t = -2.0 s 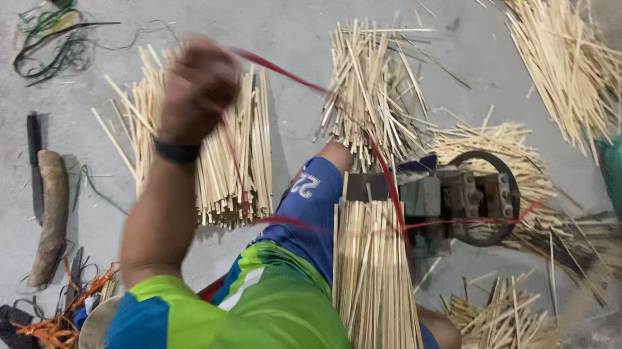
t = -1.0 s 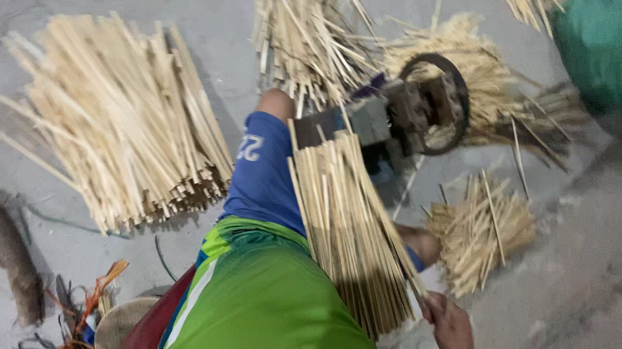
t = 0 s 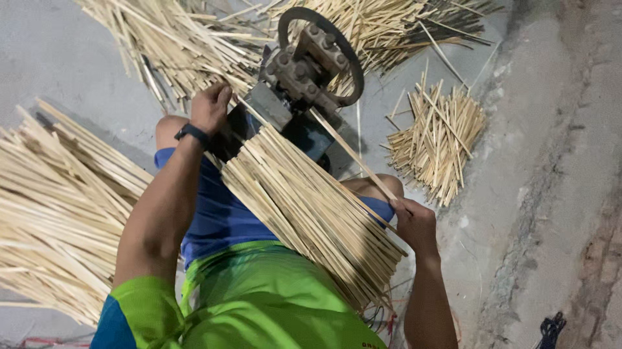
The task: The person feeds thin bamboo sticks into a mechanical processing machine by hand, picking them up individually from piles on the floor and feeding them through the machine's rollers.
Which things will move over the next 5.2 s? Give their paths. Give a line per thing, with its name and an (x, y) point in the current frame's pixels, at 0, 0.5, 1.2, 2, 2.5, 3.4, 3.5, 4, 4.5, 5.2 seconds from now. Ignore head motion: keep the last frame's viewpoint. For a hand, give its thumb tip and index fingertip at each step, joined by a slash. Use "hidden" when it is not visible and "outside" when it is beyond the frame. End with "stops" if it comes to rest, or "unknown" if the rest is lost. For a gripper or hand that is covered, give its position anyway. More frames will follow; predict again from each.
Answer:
small bunch of bamboo sticks: hidden hidden hidden (212, 37) (211, 32) (179, 30) (190, 35) (203, 34) (218, 27) (207, 31)
thin bamboo stick: (358, 158) (337, 144) (231, 23) hidden hidden hidden hidden hidden hidden hidden
thin bamboo stick: hidden hidden hidden (359, 162) (325, 133) hidden hidden hidden hidden hidden
thin bamboo stick: hidden hidden hidden hidden hidden (359, 170) (355, 168) (337, 152) hidden hidden
left hand: (230, 86)/(228, 87) (227, 113)/(226, 114) (224, 1)/(233, 0) (229, 24)/(230, 36) (226, 17)/(229, 31) (185, 11)/(197, 27) (193, 18)/(207, 34) (222, 20)/(223, 33) (234, 17)/(238, 30) (229, 21)/(228, 35)
right hand: (395, 201)/(397, 200) (369, 181)/(370, 176) (339, 184)/(339, 178) (348, 160)/(350, 152) (342, 159)/(345, 147) (396, 205)/(395, 202) (392, 202)/(391, 200) (372, 182)/(370, 184) (334, 194)/(336, 189) (346, 167)/(346, 154)

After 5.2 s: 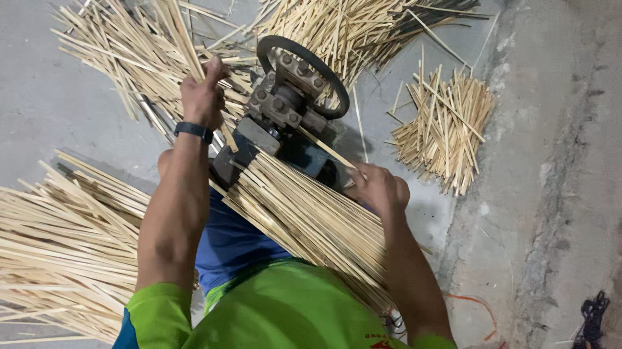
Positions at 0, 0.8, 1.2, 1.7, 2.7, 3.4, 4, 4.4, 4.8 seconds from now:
small bunch of bamboo sticks: (197, 70) (207, 37) (113, 13) (170, 55) (176, 71) (197, 62) (144, 44) (182, 65) (201, 61)
thin bamboo stick: (335, 155) (238, 63) hidden hidden hidden hidden hidden hidden hidden
thin bamboo stick: hidden (379, 186) (351, 170) hidden hidden hidden hidden hidden hidden
thin bamboo stick: hidden hidden hidden hidden (382, 183) (311, 140) hidden hidden hidden
thin bamboo stick: hidden hidden hidden hidden hidden hidden (371, 182) (351, 169) hidden
left hand: (215, 57)/(218, 69) (215, 29)/(218, 34) outside (194, 39)/(187, 50) (193, 58)/(199, 73) (215, 51)/(217, 66) (147, 23)/(167, 41) (202, 51)/(202, 65) (217, 49)/(223, 64)
right hand: (352, 174)/(352, 161) (376, 182)/(374, 174) (343, 172)/(342, 165) (347, 197)/(349, 188) (390, 193)/(393, 191) (342, 192)/(346, 189) (380, 185)/(379, 180) (359, 174)/(358, 170) (344, 202)/(344, 196)

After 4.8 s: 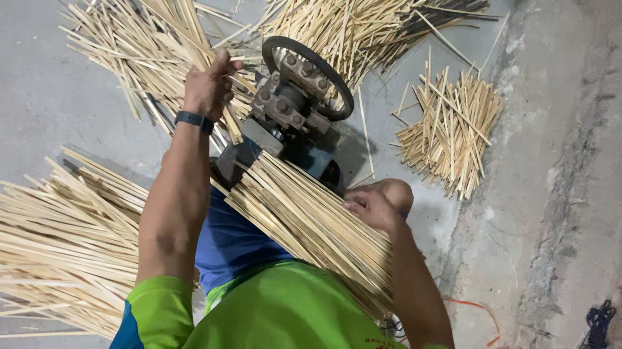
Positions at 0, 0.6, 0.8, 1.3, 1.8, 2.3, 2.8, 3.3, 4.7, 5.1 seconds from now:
small bunch of bamboo sticks: (204, 60) (159, 49) (178, 59) (194, 62) (181, 55) (152, 48) (186, 59) (152, 38) (192, 46) (200, 27)
thin bamboo stick: hidden (365, 189) (370, 182) (360, 174) hidden hidden hidden hidden hidden hidden
thin bamboo stick: hidden hidden hidden hidden hidden (376, 185) (343, 164) hidden hidden hidden
thin bamboo stick: hidden hidden hidden hidden hidden hidden hidden hidden (355, 199) (374, 184)
left hand: (221, 48)/(226, 63) (163, 32)/(181, 45) (188, 43)/(202, 56) (215, 49)/(217, 60) (199, 41)/(205, 52) (162, 30)/(177, 38) (209, 49)/(210, 58) (165, 20)/(179, 34) (215, 35)/(215, 50) (215, 24)/(217, 32)
right hand: (346, 203)/(347, 196) (370, 199)/(370, 195) (376, 185)/(373, 177) (355, 172)/(355, 164) (351, 206)/(351, 203) (381, 191)/(381, 184) (354, 179)/(355, 168) (369, 206)/(368, 206) (360, 205)/(359, 205) (381, 190)/(380, 187)

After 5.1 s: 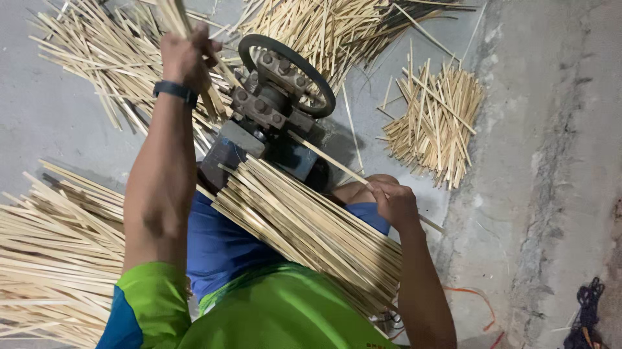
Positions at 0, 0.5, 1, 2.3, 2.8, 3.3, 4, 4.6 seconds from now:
large bundle of bamboo sticks: (309, 233) (309, 233) (309, 233) (309, 233) (309, 233) (309, 233) (311, 220) (300, 225)
small bunch of bamboo sticks: (183, 34) (119, 60) (176, 63) (91, 27) (154, 64) (168, 53) (104, 63) (123, 109)
thin bamboo stick: hidden hidden hidden (367, 182) (332, 162) (222, 86) hidden hidden
left hand: (198, 31)/(200, 38) (136, 50)/(142, 62) (193, 50)/(198, 60) (163, 29)/(166, 39) (180, 53)/(179, 61) (187, 43)/(189, 50) (128, 64)/(132, 80) (152, 115)/(153, 112)
right hand: (373, 187)/(371, 184) (352, 175)/(351, 172) (337, 203)/(338, 200) (370, 186)/(369, 179) (338, 169)/(337, 159) (334, 214)/(327, 198) (336, 228)/(335, 216) (324, 194)/(323, 189)

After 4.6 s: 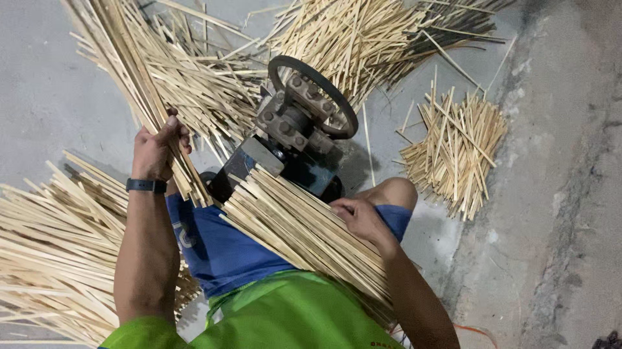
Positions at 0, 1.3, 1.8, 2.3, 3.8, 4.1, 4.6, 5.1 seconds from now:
small bunch of bamboo sticks: (146, 107) (192, 85) (195, 84) (207, 70) (204, 66) (224, 50) (132, 103) (184, 71)
thin bamboo stick: hidden (374, 198) (355, 190) (242, 90) hidden hidden hidden hidden
thin bamboo stick: hidden (383, 207) (346, 184) (391, 212) (246, 89) hidden hidden hidden
thin bamboo stick: hidden hidden hidden hidden (380, 219) (377, 195) (379, 203) (373, 195)
left hand: (174, 115)/(174, 112) (218, 85)/(212, 84) (220, 81)/(215, 81) (224, 59)/(222, 62) (216, 49)/(217, 59) (232, 26)/(234, 37) (105, 51)/(119, 59) (197, 56)/(197, 59)
right hand: (333, 210)/(332, 204) (370, 201)/(365, 187) (345, 188)/(349, 175) (369, 204)/(376, 198) (388, 225)/(387, 221) (400, 218)/(401, 215) (380, 207)/(382, 203) (387, 207)/(385, 202)

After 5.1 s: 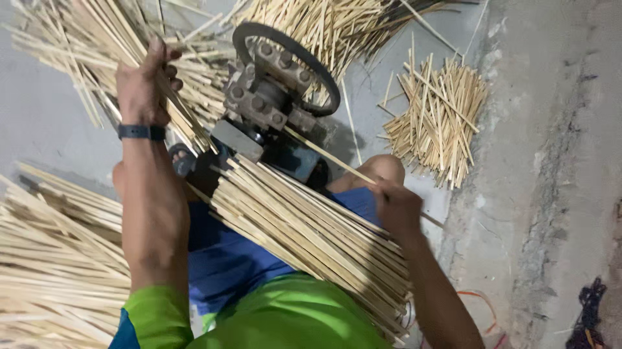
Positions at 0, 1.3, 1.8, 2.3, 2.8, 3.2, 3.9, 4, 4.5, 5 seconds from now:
small bunch of bamboo sticks: (144, 60) (164, 68) (168, 71) (171, 72) (168, 57) (175, 49) (157, 70) (161, 65) (161, 63) (159, 54)
thin bamboo stick: hidden (485, 188) (375, 179) (318, 144) (222, 79) (221, 57) hidden hidden hidden hidden
thin bamboo stick: hidden hidden hidden hidden (349, 201) (368, 193) (354, 172) (327, 151) (206, 72) (201, 62)
thin bamboo stick: hidden hidden hidden hidden hidden (349, 193) (343, 191) (347, 191) (372, 182) (328, 156)
left hand: (156, 41)/(158, 46) (179, 53)/(177, 59) (185, 57)/(182, 60) (194, 64)/(192, 68) (186, 38)/(190, 43) (181, 13)/(188, 21) (175, 52)/(172, 54) (183, 51)/(178, 52) (164, 33)/(173, 42) (126, 7)/(139, 11)
right hand: (378, 187)/(376, 182) (476, 182)/(470, 177) (386, 187)/(382, 184) (339, 175)/(342, 168) (353, 203)/(353, 199) (378, 201)/(376, 194) (357, 173)/(356, 167) (343, 170)/(344, 156) (388, 200)/(388, 195) (351, 173)/(351, 170)

